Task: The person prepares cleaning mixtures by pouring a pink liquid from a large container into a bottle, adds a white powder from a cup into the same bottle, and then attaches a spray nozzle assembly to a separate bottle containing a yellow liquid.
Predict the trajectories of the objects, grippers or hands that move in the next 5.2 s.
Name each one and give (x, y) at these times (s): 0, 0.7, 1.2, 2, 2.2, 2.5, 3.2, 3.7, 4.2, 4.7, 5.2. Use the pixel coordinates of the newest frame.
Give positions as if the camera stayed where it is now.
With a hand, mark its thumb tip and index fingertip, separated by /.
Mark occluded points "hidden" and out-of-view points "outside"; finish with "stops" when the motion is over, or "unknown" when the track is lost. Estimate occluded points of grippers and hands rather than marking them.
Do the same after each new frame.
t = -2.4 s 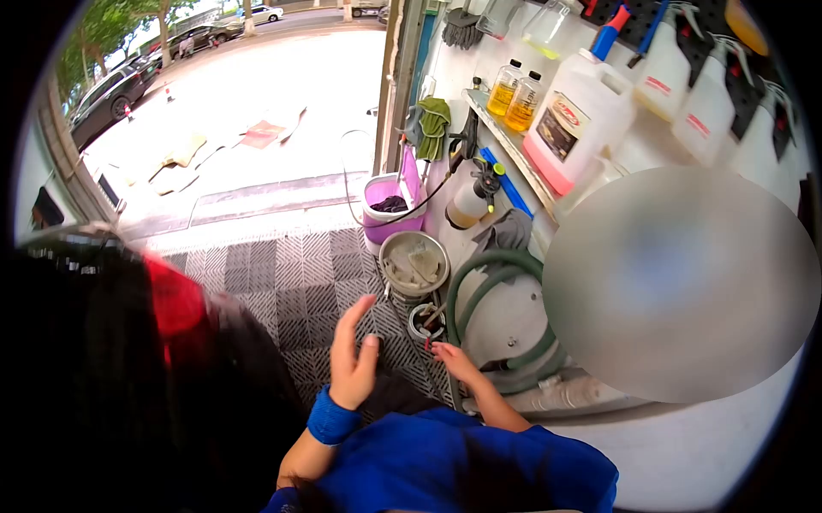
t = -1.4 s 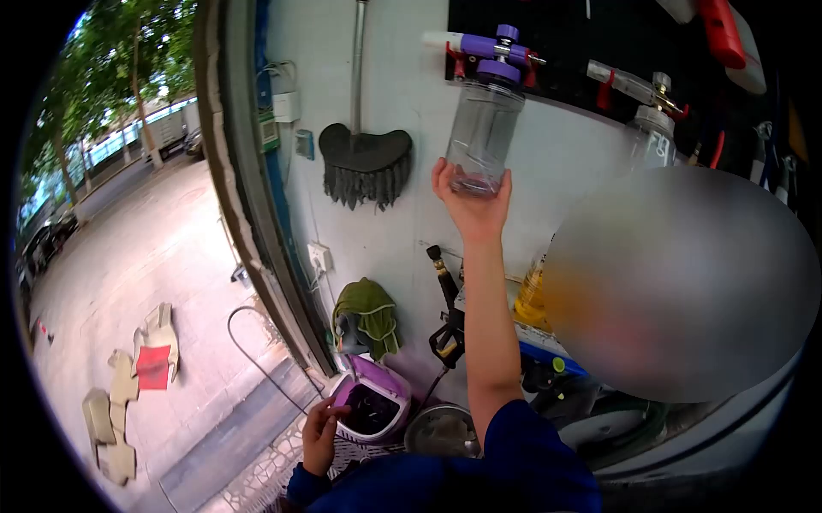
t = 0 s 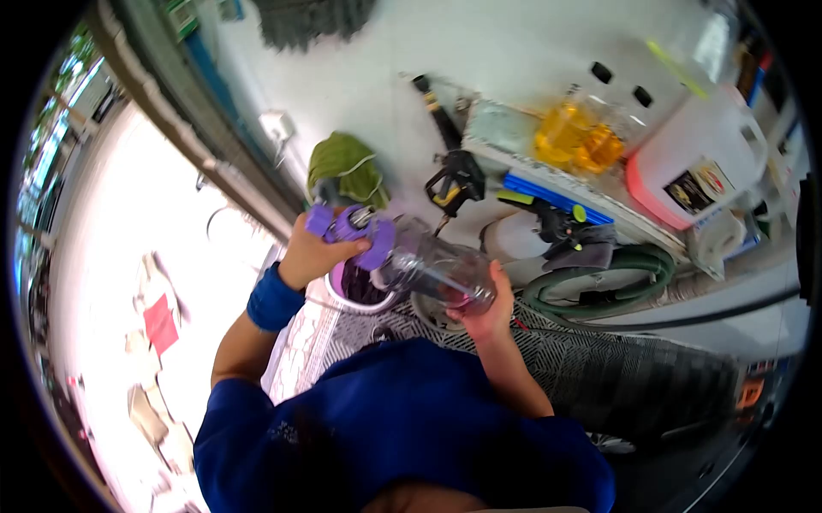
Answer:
clear plastic foam cannon bottle: (439, 269) (405, 275) (317, 333) (298, 341) (240, 366) (294, 338) (340, 310) (424, 226) (484, 128) outside outside
purple spray nozzle assembly: (353, 231) (320, 223) (268, 252) (265, 261) (267, 261) (259, 264) (256, 254) (214, 179) hidden hidden outside
left hand: (365, 246)/(359, 214) (336, 223)/(338, 233) (281, 254)/(279, 255) (285, 265)/(286, 268) (284, 269)/(284, 278) (281, 273)/(279, 278) (276, 247)/(281, 272) (226, 160)/(237, 195) outside unknown
right hand: (498, 262)/(465, 260) (489, 268)/(487, 227) (426, 254)/(424, 214) (389, 264)/(390, 222) (374, 265)/(376, 225) (384, 264)/(390, 221) (420, 304)/(443, 247) (440, 292)/(490, 243) (510, 238)/(517, 165) (534, 72)/(511, 45) (525, 53)/(500, 39)

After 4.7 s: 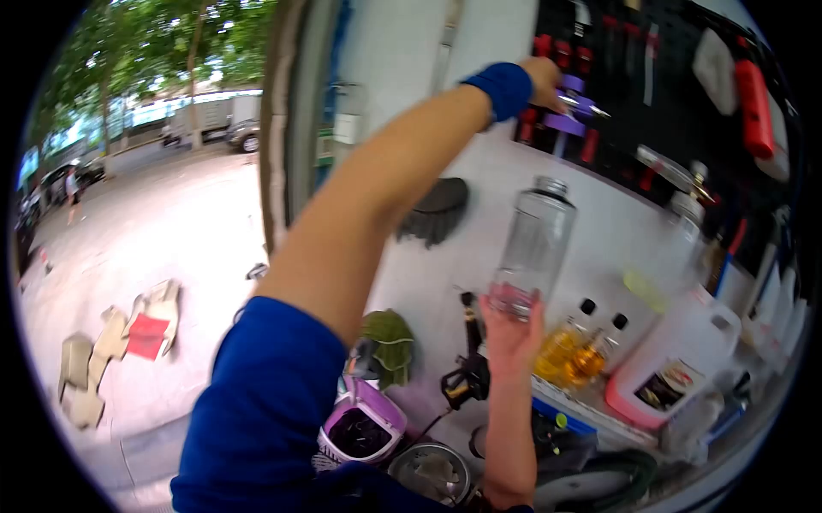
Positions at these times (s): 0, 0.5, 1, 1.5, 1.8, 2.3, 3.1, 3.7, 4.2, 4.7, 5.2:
clear plastic foam cannon bottle: (533, 248) (538, 251) (542, 265) (458, 319) (401, 351) (316, 390) (92, 391) (85, 379) (240, 387) (302, 430) (376, 466)
purple spray nozzle assembly: (569, 104) (594, 139) (567, 139) stops
left hand: (563, 116)/(550, 94) (586, 146)/(573, 125) (554, 249)/(545, 201) (562, 288)/(553, 266) (537, 302)/(525, 285) (328, 410)/(273, 364) unknown
right hand: (540, 308)/(536, 289) (543, 295)/(535, 282) (543, 302)/(534, 291) (489, 353)/(480, 338) (445, 379)/(441, 366) (390, 412)/(392, 400) (352, 427)/(353, 412) (359, 410)/(359, 394) (426, 394)/(423, 377) unknown

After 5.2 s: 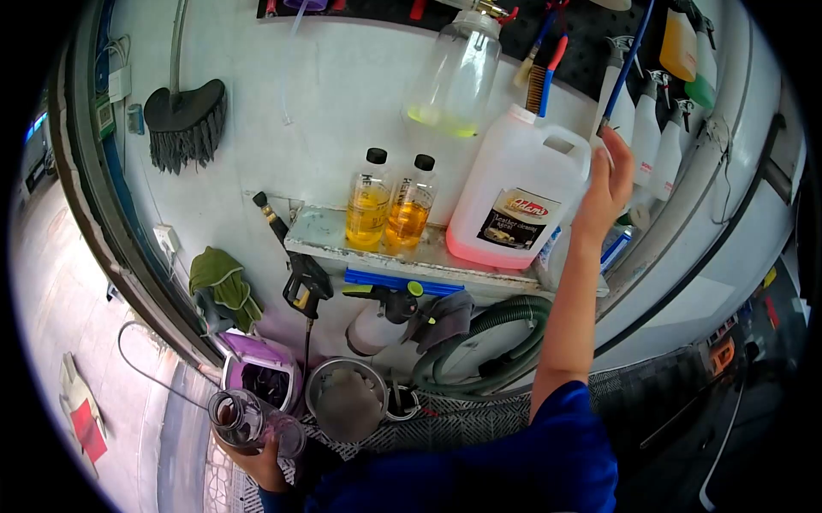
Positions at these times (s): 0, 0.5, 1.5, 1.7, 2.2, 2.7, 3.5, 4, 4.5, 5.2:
clear plastic foam cannon bottle: (254, 423) (241, 415) (183, 412) (173, 412) (167, 416) (163, 418) (161, 430) (162, 429) (162, 427) (182, 398)
white jug cap: (523, 113) (523, 113) hidden hidden hidden hidden hidden hidden hidden (396, 185)
left hand: (271, 435)/(215, 415) (259, 428)/(205, 402) (212, 427)/(163, 405) (202, 428)/(153, 405) (192, 431)/(149, 411) (186, 430)/(146, 414) (183, 442)/(145, 428) unknown
right hand: (597, 150)/(606, 133) (533, 110)/(531, 99) (530, 111)/(534, 110) (533, 113)/(534, 108) (528, 106)/(533, 106) (520, 101)/(534, 104) (538, 110)/(545, 108) (534, 105)/(540, 94) (550, 110)/(546, 99) (372, 182)/(384, 164)

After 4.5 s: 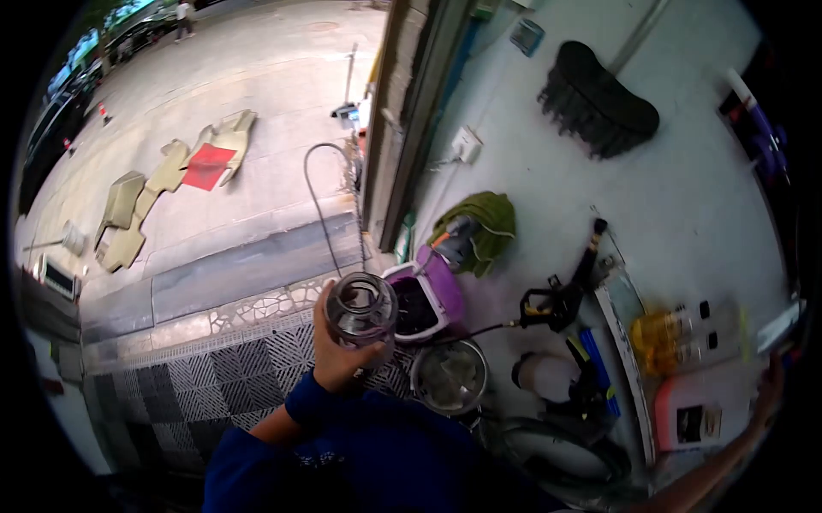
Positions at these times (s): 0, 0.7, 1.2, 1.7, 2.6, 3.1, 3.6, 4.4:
clear plastic foam cannon bottle: (361, 315) (412, 314) (442, 300) (443, 318) (463, 348) (461, 331) (519, 366) (487, 371)
large jug of pink liquid: (706, 408) (706, 408) (706, 408) (706, 408) (716, 410) (710, 427) (593, 437) (565, 409)
white jug cap: hidden (706, 358) (633, 294) stops
left hand: (384, 347)/(333, 282) (420, 343)/(388, 276) (450, 341)/(426, 258) (444, 346)/(431, 271) (460, 383)/(454, 301) (461, 369)/(452, 281) (491, 396)/(532, 326) (468, 402)/(513, 340)
right hand: (769, 369)/(773, 357) (708, 350)/(720, 347) (628, 291)/(641, 287) unknown

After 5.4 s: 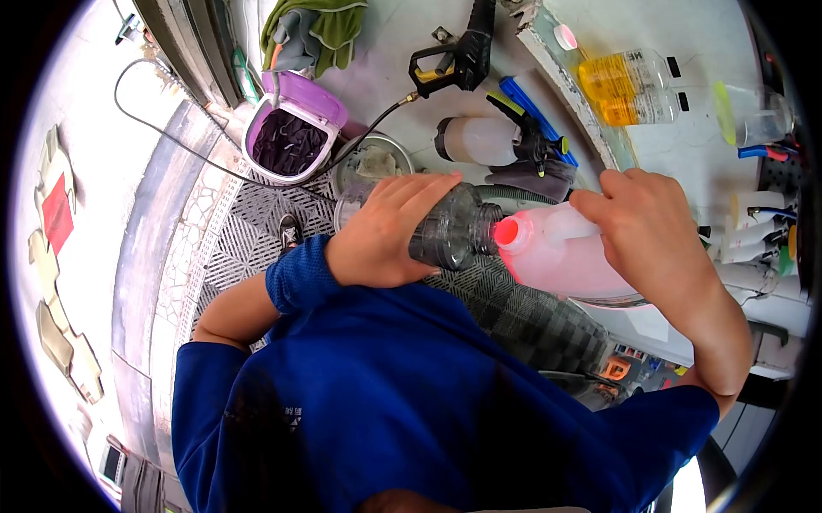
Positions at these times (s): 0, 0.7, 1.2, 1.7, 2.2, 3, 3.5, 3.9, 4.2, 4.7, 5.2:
clear plastic foam cannon bottle: (421, 223) (423, 220) (422, 212) (430, 133) outside (508, 124) (493, 180) (472, 197) (440, 210) (439, 223) (437, 223)
large jug of pink liquid: (574, 253) (574, 248) (575, 238) (587, 179) (612, 118) (620, 207) (614, 241) (604, 243) (597, 248) (589, 256) (588, 253)
left hand: (430, 267)/(459, 174) (432, 265)/(456, 172) (430, 255)/(454, 163) (420, 189)/(440, 63) (448, 8)/outside (478, 189)/(531, 33) (462, 242)/(518, 106) (448, 248)/(509, 129) (434, 253)/(491, 151) (440, 264)/(486, 172) (435, 263)/(483, 170)
right hand: (613, 221)/(603, 217) (611, 212)/(591, 202) (610, 202)/(600, 197) (657, 130)/(631, 104) (713, 123)/(711, 90) (702, 192)/(699, 165) (679, 214)/(664, 193) (668, 214)/(652, 198) (647, 211)/(639, 211) (620, 215)/(614, 215) (619, 210)/(614, 213)

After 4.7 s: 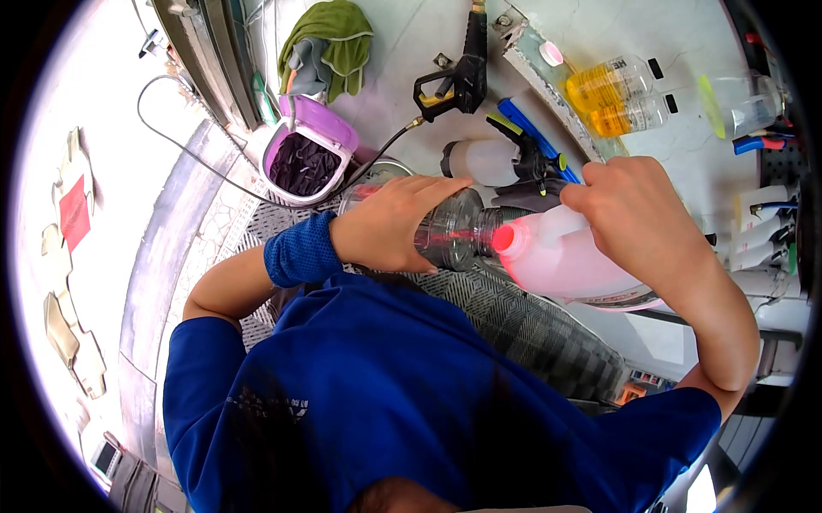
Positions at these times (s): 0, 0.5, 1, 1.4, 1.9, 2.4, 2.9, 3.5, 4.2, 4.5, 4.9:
clear plastic foam cannon bottle: (426, 226) (425, 226) (435, 209) (491, 190) (437, 68) (402, 45) (339, 39) outside (338, 70) (358, 83) (373, 89)
large jug of pink liquid: (578, 259) (577, 256) (578, 248) (566, 227) (687, 206) (684, 174) (677, 168) stops
white jug cap: (551, 53) (551, 53) (551, 53) (551, 53) (551, 53) (551, 53) (551, 53) (664, 95) (761, 170) (739, 153) (735, 146)
left hand: (429, 265)/(468, 177) (425, 265)/(466, 176) (425, 259)/(468, 160) (473, 252)/(491, 130) (450, 130)/outside (421, 97)/outside (353, 78)/outside unknown
right hand: (597, 208)/(590, 208) (594, 203)/(589, 206) (624, 208)/(611, 202) (652, 226)/(648, 204) (748, 232)/(755, 224) (740, 194)/(746, 188) (742, 199)/(751, 184) (553, 58)/(539, 39) (764, 172)/(767, 179) (745, 151)/(746, 157) (737, 143)/(739, 153)

